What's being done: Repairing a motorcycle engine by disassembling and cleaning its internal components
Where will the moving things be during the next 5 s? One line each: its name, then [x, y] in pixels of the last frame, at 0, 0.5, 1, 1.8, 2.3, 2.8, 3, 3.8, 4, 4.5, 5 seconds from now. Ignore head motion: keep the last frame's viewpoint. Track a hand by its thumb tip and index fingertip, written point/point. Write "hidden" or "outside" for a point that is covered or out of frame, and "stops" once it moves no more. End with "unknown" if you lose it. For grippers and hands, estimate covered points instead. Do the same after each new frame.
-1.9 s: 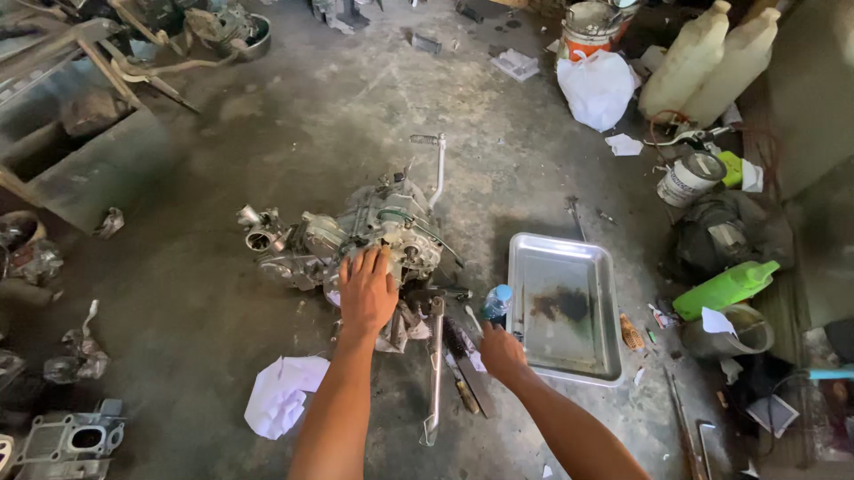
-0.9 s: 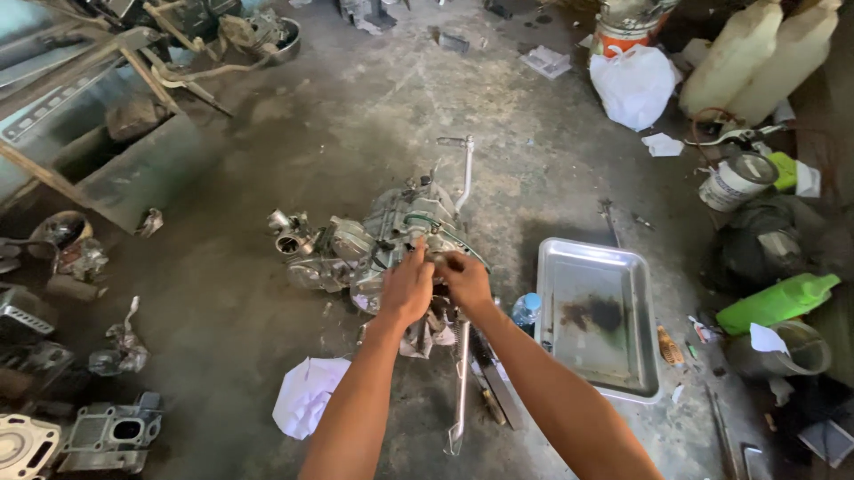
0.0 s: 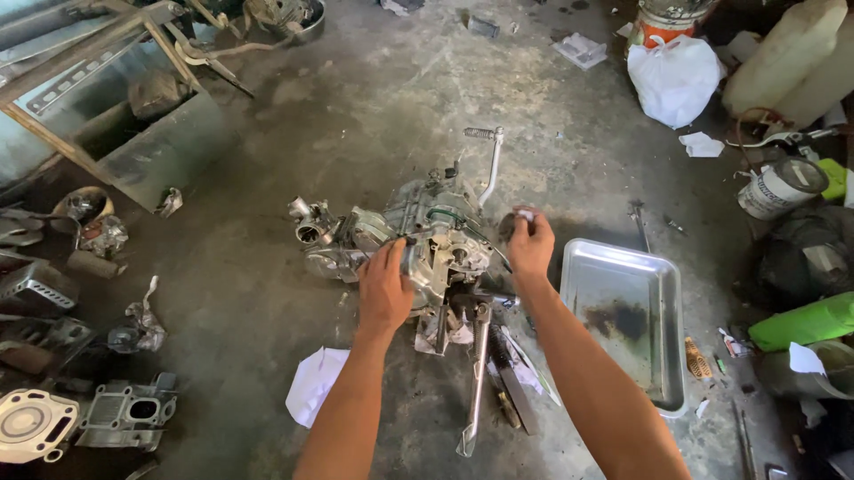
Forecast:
small dark greasy rag: [516, 221] [450, 252] [443, 242] [451, 248] [452, 248] [445, 243] [446, 241] [447, 250] stops
left hand: [402, 275]/[403, 239] [414, 284]/[409, 249] [413, 282]/[412, 248] [415, 290]/[416, 251] [415, 288]/[415, 254] [420, 288]/[415, 250] stops
right hand: [520, 214]/[516, 211] [448, 256]/[442, 247] [436, 252]/[445, 242] [446, 261]/[441, 245] [453, 270]/[443, 248] [442, 257]/[438, 253] [441, 257]/[441, 254] [449, 269]/[439, 249] [455, 272]/[446, 249] [449, 267]/[441, 245] [456, 265]/[445, 246]

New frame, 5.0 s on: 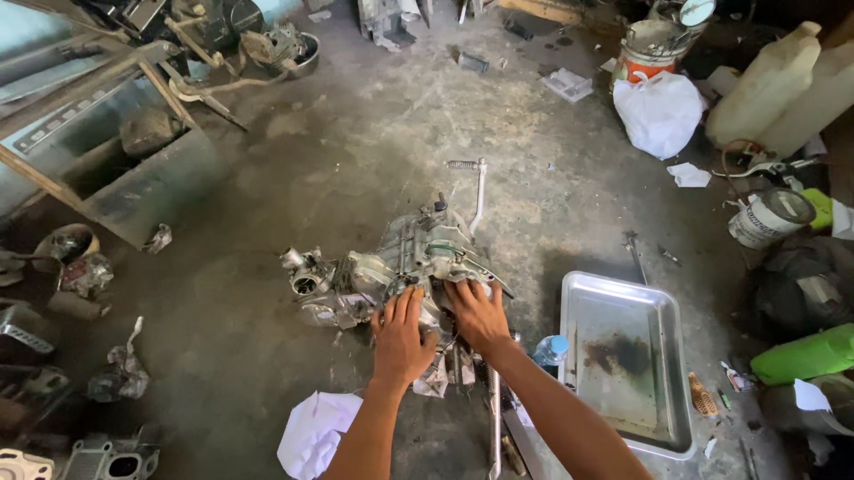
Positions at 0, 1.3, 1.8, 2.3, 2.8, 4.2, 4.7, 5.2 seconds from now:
small dark greasy rag: [452, 287] [494, 275] [455, 289] [454, 290] [451, 292] [464, 306] stops
left hand: [428, 333]/[421, 290] [439, 322]/[421, 290] stops
right hand: [458, 304]/[446, 284] [494, 290]/[492, 270] [463, 319]/[450, 299] [458, 314]/[450, 308] [470, 324]/[453, 305] [469, 316]/[468, 308] [460, 329]/[453, 308] [451, 302]/[455, 302]

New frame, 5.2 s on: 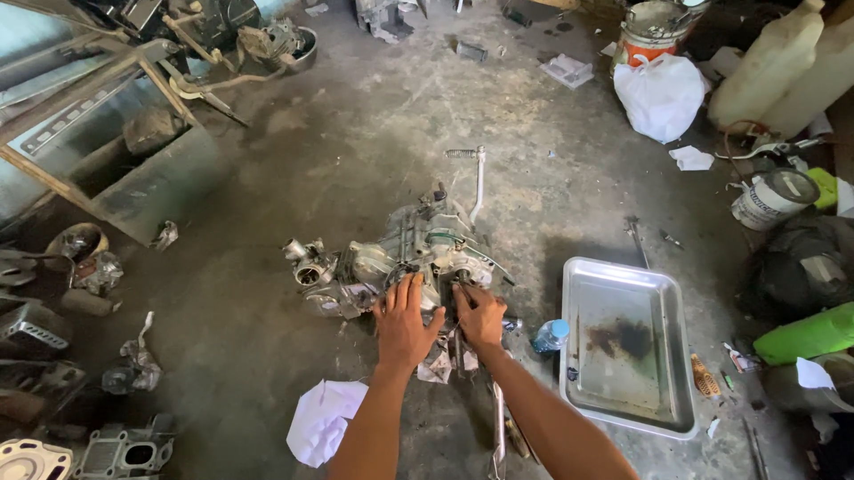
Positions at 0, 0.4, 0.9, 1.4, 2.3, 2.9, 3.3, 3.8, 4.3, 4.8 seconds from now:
right hand: [452, 289]/[457, 289] [459, 292]/[465, 289] [447, 302]/[444, 291] [452, 304]/[453, 290] [464, 315]/[456, 290] [466, 312]/[453, 284] [468, 312]/[456, 286] [469, 315]/[451, 286] [465, 303]/[452, 282] [472, 301]/[474, 291]

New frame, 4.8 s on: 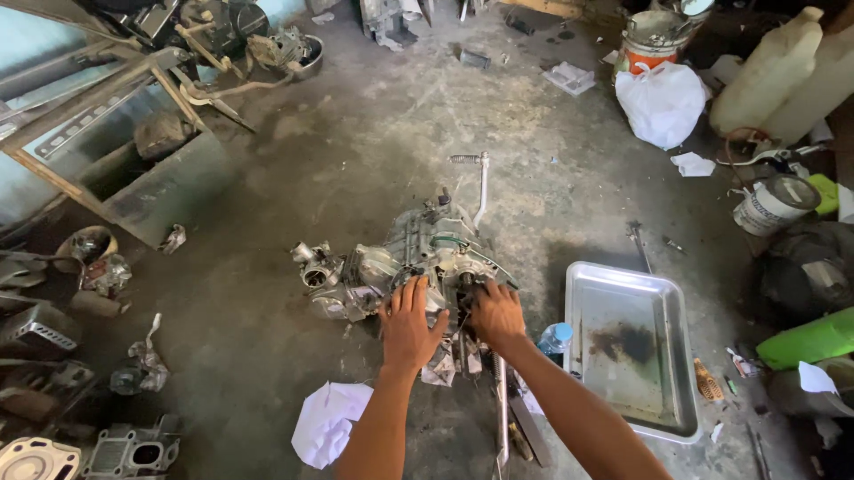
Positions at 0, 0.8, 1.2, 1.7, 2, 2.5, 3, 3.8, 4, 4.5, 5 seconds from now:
small dark greasy rag: [475, 289] [471, 293] [471, 291] [511, 281] [487, 282] [495, 281] [507, 272] [503, 307] [500, 323] [494, 352] [476, 419]
left hand: [445, 312]/[425, 280] [444, 312]/[424, 279] [444, 313]/[424, 279] [444, 311]/[424, 278] [444, 312]/[423, 279] [442, 312]/[421, 279] [445, 313]/[420, 280] [471, 316]/[453, 293] [483, 327]/[466, 299] [464, 358]/[461, 315] [434, 365]/[444, 331]
right hand: [474, 304]/[476, 294] [464, 316]/[459, 299] [472, 304]/[478, 303] [504, 287]/[515, 276] [482, 296]/[483, 287] [488, 299]/[496, 297] [502, 276]/[508, 264] [502, 307]/[514, 312] [498, 325]/[512, 333] [482, 361]/[492, 371] [468, 403]/[474, 411]

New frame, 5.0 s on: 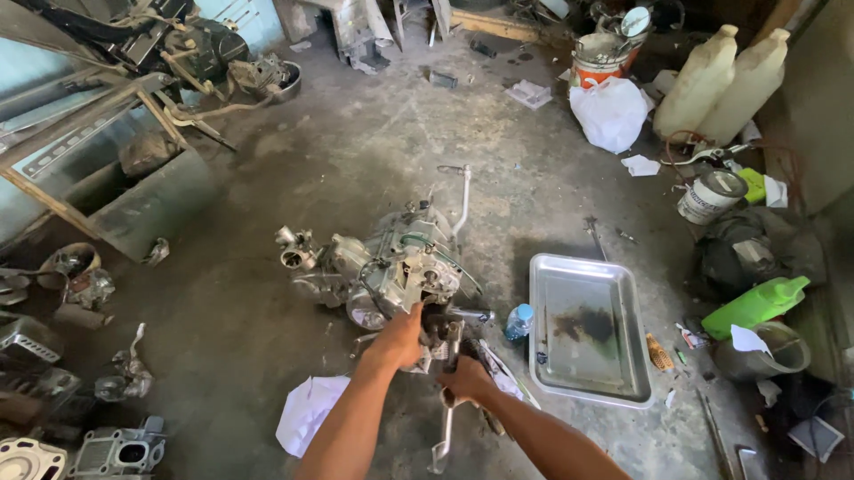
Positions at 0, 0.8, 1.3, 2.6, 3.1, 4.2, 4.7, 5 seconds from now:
small dark greasy rag: [450, 395] [434, 373] [453, 336] [413, 279] [414, 279] [421, 274] stops
left hand: [408, 345]/[417, 314] [330, 343]/[347, 331] [318, 336]/[326, 321] [388, 292]/[377, 251] [388, 291]/[379, 248] [388, 287]/[373, 247] [384, 279]/[372, 240] [384, 279]/[372, 241]
right hand: [442, 380]/[447, 387] [425, 383]/[432, 387] [434, 340]/[451, 326] [409, 287]/[405, 281] [404, 274]/[407, 271] [413, 272]/[414, 268] [414, 280]/[412, 275] [410, 270]/[412, 263]

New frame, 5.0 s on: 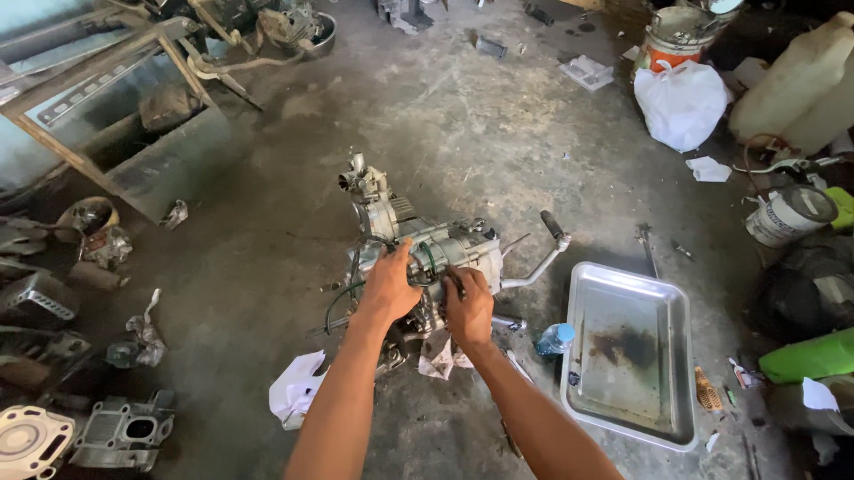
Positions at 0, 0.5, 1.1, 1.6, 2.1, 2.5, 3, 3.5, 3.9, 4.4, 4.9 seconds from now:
small dark greasy rag: [454, 281] [450, 302] [448, 296] [459, 307] [454, 284] [457, 298] [445, 274] [445, 279] [467, 312] [510, 339] [426, 287]
left hand: [416, 286]/[406, 240] [415, 287]/[406, 241] [411, 294]/[409, 257] [420, 308]/[414, 263] [419, 313]/[415, 268] [416, 311]/[415, 265] [418, 310]/[415, 265] [419, 311]/[414, 264] [437, 311]/[441, 297] [506, 335]/[515, 318] [434, 296]/[442, 297]
right hand: [446, 278]/[449, 270] [447, 304]/[438, 300] [444, 299]/[452, 298] [450, 308]/[456, 306] [446, 285]/[453, 284] [449, 300]/[451, 295] [443, 282]/[434, 276] [445, 286]/[437, 285] [464, 319]/[464, 315] [526, 321]/[514, 325] [552, 343]/[575, 314]

